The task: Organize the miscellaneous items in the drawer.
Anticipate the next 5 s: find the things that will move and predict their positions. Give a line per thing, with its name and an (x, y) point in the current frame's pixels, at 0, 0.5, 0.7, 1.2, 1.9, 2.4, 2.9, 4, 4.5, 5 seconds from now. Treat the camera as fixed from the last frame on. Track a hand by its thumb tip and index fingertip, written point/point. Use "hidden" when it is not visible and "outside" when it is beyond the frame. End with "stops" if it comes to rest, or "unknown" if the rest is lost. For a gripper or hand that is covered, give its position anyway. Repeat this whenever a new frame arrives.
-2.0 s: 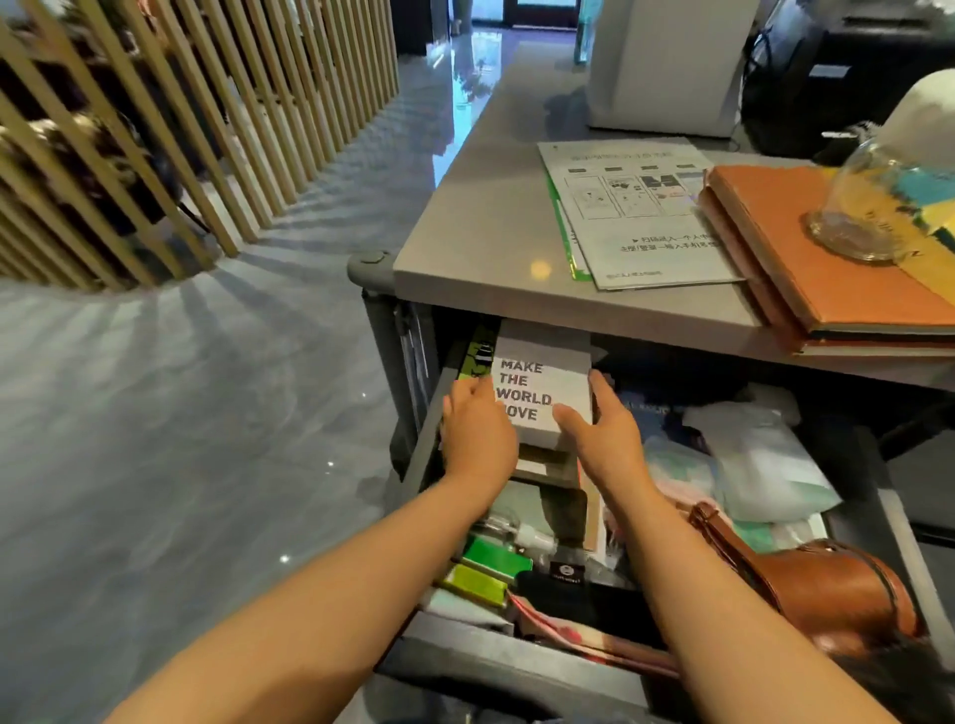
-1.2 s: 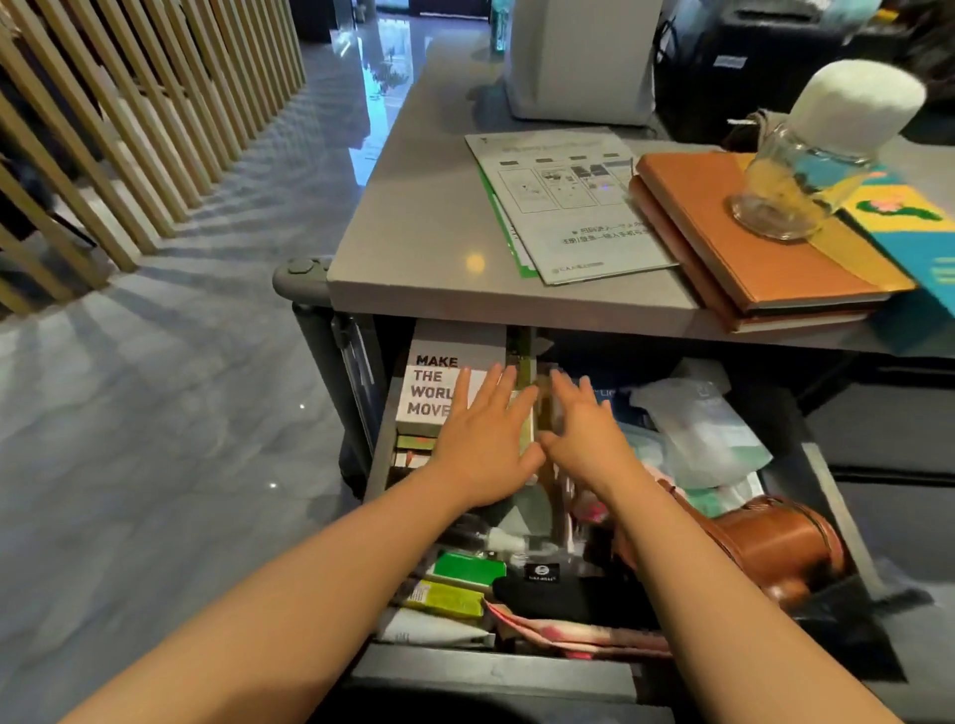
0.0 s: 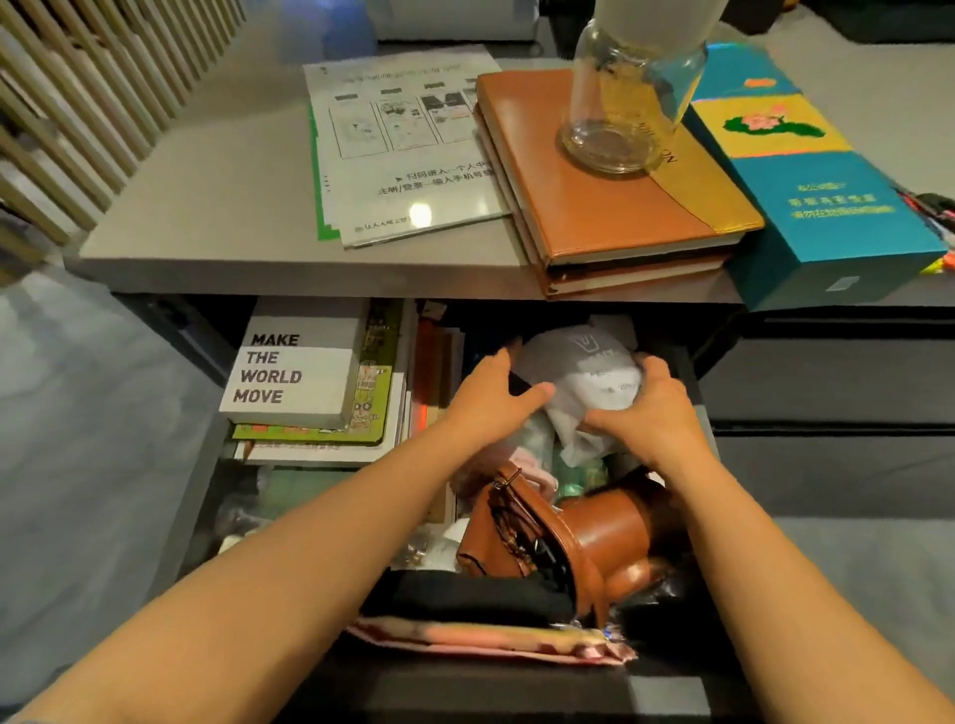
white translucent plastic package: (579, 382) (421, 444) (356, 489) (393, 534) stops
clear container with pink lid: (515, 455) (515, 455) (515, 455) (515, 455) (513, 460) (508, 473) (519, 467) (376, 457) (261, 481) (220, 476)
left hand: (554, 379)/(517, 333) (379, 502)/(360, 385) (328, 568)/(333, 409) (416, 471)/(426, 446) (505, 405)/(494, 420) (503, 419)/(491, 430) (499, 410)/(489, 386) (393, 344)/(408, 318) (336, 351)/(357, 337) (398, 338)/(420, 344)
right hand: (580, 415)/(634, 355) (430, 505)/(427, 381) (305, 551)/(314, 427) (419, 486)/(393, 441) (519, 422)/(529, 428) (510, 437)/(516, 444) (546, 420)/(545, 399) (383, 433)/(371, 349) (275, 406)/(294, 422) (351, 392)/(341, 379)

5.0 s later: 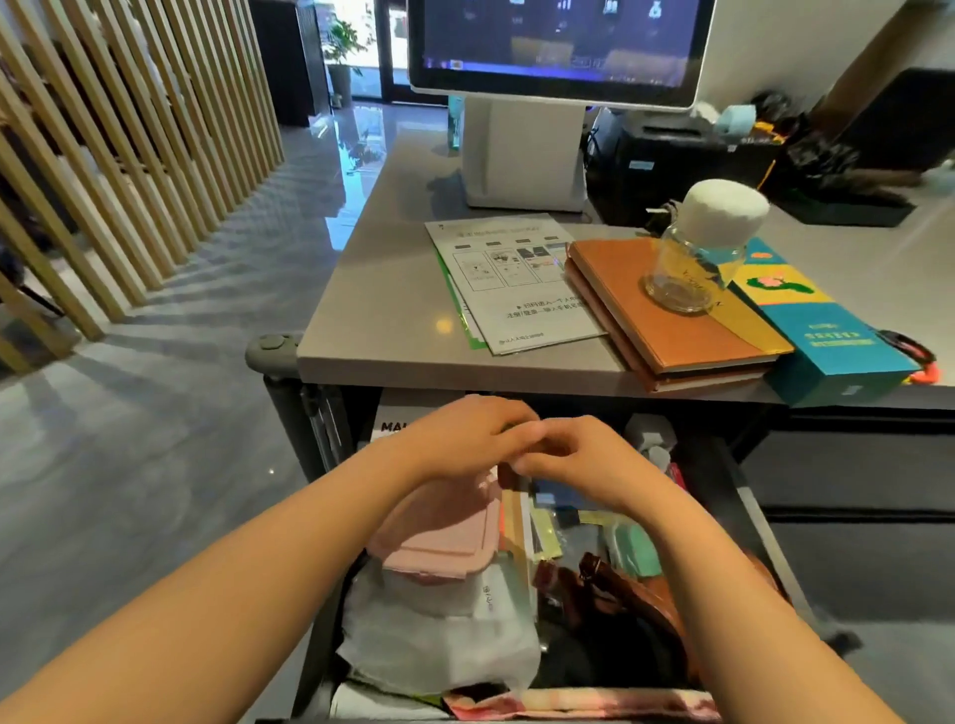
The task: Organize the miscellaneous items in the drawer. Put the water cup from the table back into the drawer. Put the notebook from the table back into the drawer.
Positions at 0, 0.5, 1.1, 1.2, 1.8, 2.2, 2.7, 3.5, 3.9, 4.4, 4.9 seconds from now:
clear water cup with white lid: (703, 248) (708, 247) (641, 223) (594, 211) (532, 253) stops
stack of brown leather notebooks: (671, 311) (671, 311) (671, 311) (671, 311) (671, 311) (671, 311) (678, 305) (689, 345) (697, 418) (736, 552) (712, 557)
left hand: (547, 424)/(546, 429) (708, 296)/(694, 246) (659, 241)/(627, 191) (611, 232)/(575, 185) (541, 273)/(513, 227) (624, 303)/(588, 249) (664, 334)/(670, 361) (657, 367)/(661, 383) (679, 461)/(656, 446) (717, 586)/(722, 582) (601, 483)/(592, 489)
right hand: (510, 465)/(501, 455) (731, 287)/(731, 269) (650, 252)/(670, 200) (601, 243)/(614, 192) (531, 277)/(546, 238) (636, 306)/(643, 254) (665, 323)/(654, 296) (687, 381)/(678, 353) (770, 451)/(894, 458) (794, 584)/(797, 593) (797, 553)/(789, 560)

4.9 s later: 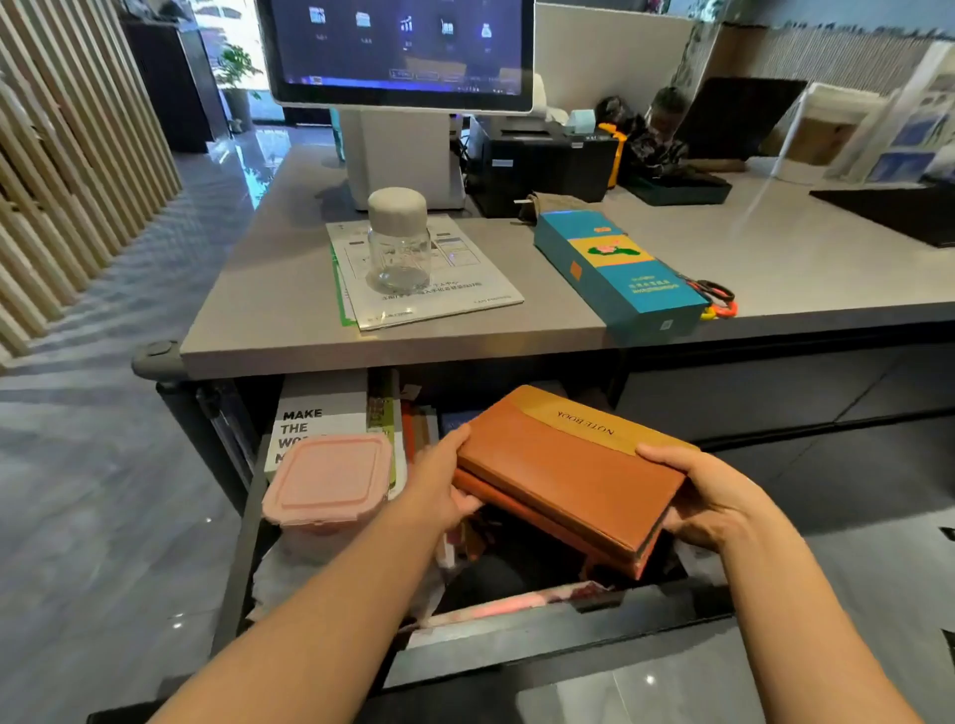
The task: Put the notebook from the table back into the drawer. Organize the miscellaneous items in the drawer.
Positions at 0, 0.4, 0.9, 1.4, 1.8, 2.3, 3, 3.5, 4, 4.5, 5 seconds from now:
stack of brown leather notebooks: (571, 472) (517, 421) (501, 413) (485, 425) (485, 423) (481, 420) (478, 419) (468, 421) (470, 419) (470, 414) (482, 416)
clear plastic bag with green and pink items: (545, 479) (545, 479) (545, 479) (545, 479) (545, 479) (545, 479) (528, 479) stops
left hand: (479, 428)/(477, 438) (449, 428)/(435, 441) (443, 421)/(422, 421) (467, 452)/(455, 450) (495, 428)/(495, 409) (488, 454)/(489, 427) (494, 451)/(473, 433) (459, 457)/(450, 444) (463, 464)/(461, 442) (480, 443)/(449, 438) (430, 410)/(393, 386)
right hand: (627, 452)/(625, 461) (582, 422)/(582, 424) (561, 416)/(558, 410) (555, 461)/(558, 450) (556, 450)/(549, 419) (551, 470)/(562, 420) (538, 474)/(533, 470) (505, 448)/(515, 425) (503, 460)/(483, 413) (498, 450)/(501, 434) (428, 410)/(414, 406)

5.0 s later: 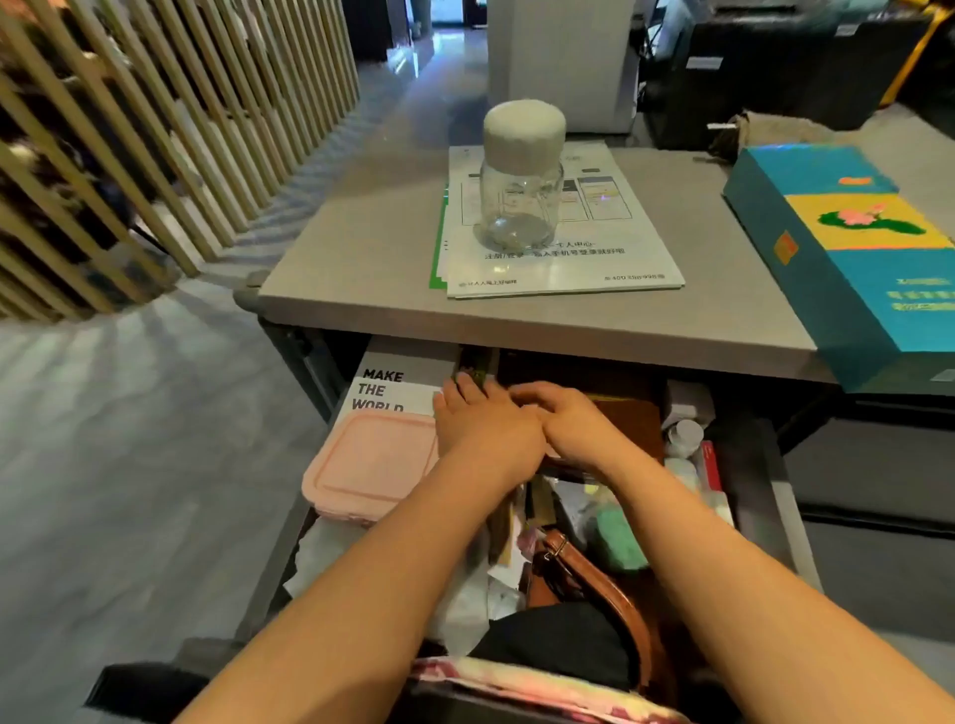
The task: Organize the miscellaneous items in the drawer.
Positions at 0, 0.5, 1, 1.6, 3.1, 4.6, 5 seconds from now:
white and gray MAKE THE WORLD MOVE box: (400, 384) (400, 384) (416, 385) (453, 379) (569, 399) stops
left hand: (520, 407)/(485, 365) (494, 409)/(460, 386) (406, 406)/(386, 417) (488, 414)/(492, 384) (562, 419)/(537, 417) (537, 544)/(524, 488) (549, 532)/(548, 522)
right hand: (520, 405)/(506, 393) (454, 377)/(473, 392) (448, 436)/(436, 401) (486, 422)/(494, 429) (642, 450)/(635, 439) (540, 498)/(536, 498) (548, 501)/(541, 507)

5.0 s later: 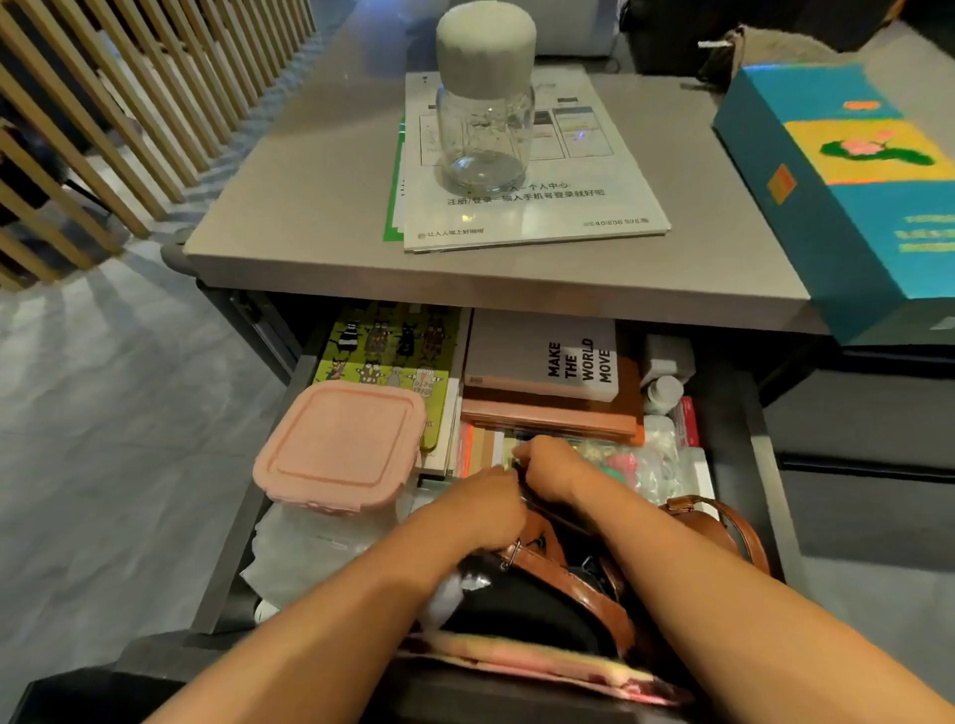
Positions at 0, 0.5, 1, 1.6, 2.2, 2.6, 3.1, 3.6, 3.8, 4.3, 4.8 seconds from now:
clear container with pink lid: (343, 449) (343, 449) (343, 449) (371, 441) (530, 426) (534, 418) (534, 445) (541, 452) (554, 454) stops
small clear zip bag: hidden (548, 487) (548, 487) hidden hidden hidden hidden (614, 418) (643, 371) (577, 441) (559, 447)
clear plastic bag with green and pink items: (627, 469) (658, 469) (624, 509) stops
left hand: (524, 500)/(522, 487) (518, 504)/(517, 455) (510, 436)/(524, 381) (355, 522)/(354, 374) (544, 431)/(511, 358) (550, 432)/(517, 361) (534, 485)/(526, 386) (536, 498)/(539, 394) (541, 492)/(554, 404) (534, 498)/(524, 395) (518, 496)/(531, 410)
right hand: (523, 466)/(516, 471) (581, 523)/(584, 504) (573, 463)/(547, 412) (345, 532)/(385, 366) (546, 422)/(561, 343) (553, 424)/(565, 361) (579, 467)/(588, 481) (640, 415)/(640, 417) (667, 357)/(652, 359) (585, 449)/(596, 426) (581, 449)/(588, 429)

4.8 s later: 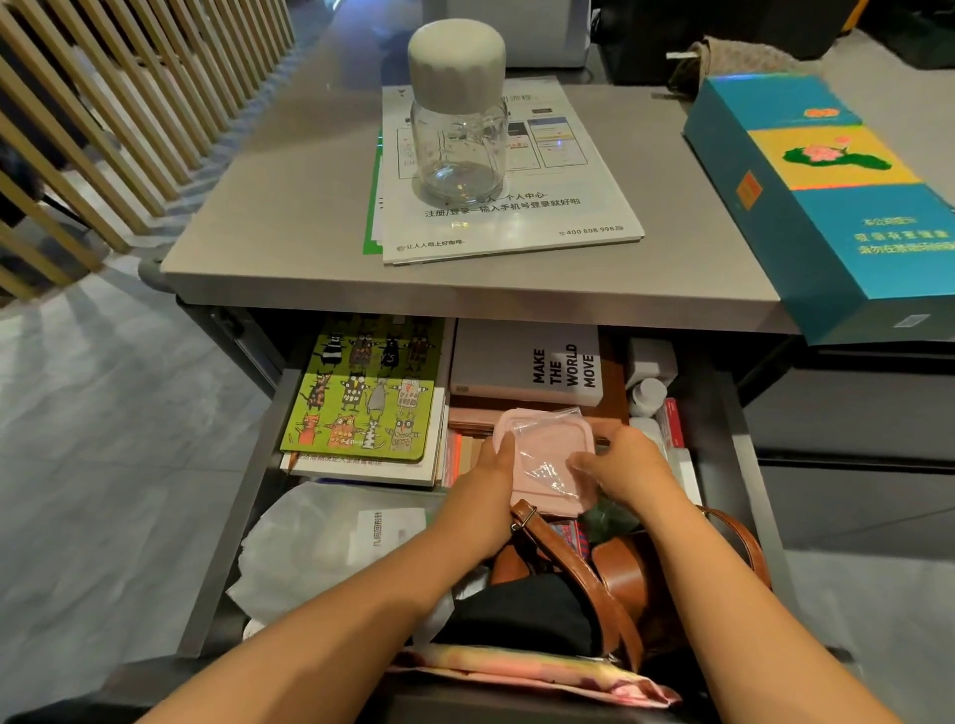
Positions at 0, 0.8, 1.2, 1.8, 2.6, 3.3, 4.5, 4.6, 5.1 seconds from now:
clear container with pink lid: (543, 463) (551, 465) (553, 463) (554, 463) (552, 463) (590, 466) (569, 473) (585, 470) (581, 466)
small clear zip bag: (546, 452) (561, 455) (557, 450) (567, 446) (553, 448) (587, 456) hidden hidden hidden
clear plastic bag with green and pink items: (612, 518) (612, 518) (612, 518) (612, 518) (635, 504) (709, 419) (527, 458) (510, 442) (506, 446)
left hand: (507, 502)/(518, 416) (513, 502)/(515, 426) (524, 495)/(514, 433) (520, 467)/(533, 489) (543, 466)/(533, 420) (586, 470)/(562, 423) (526, 453)/(541, 389) (516, 474)/(531, 417) (537, 474)/(539, 412)
right hand: (569, 453)/(576, 433) (578, 467)/(584, 446) (569, 458)/(580, 438) (577, 452)/(580, 433) (643, 478)/(640, 464) (737, 372)/(732, 369) (568, 423)/(552, 380) (582, 438)/(583, 377) (552, 485)/(583, 408)

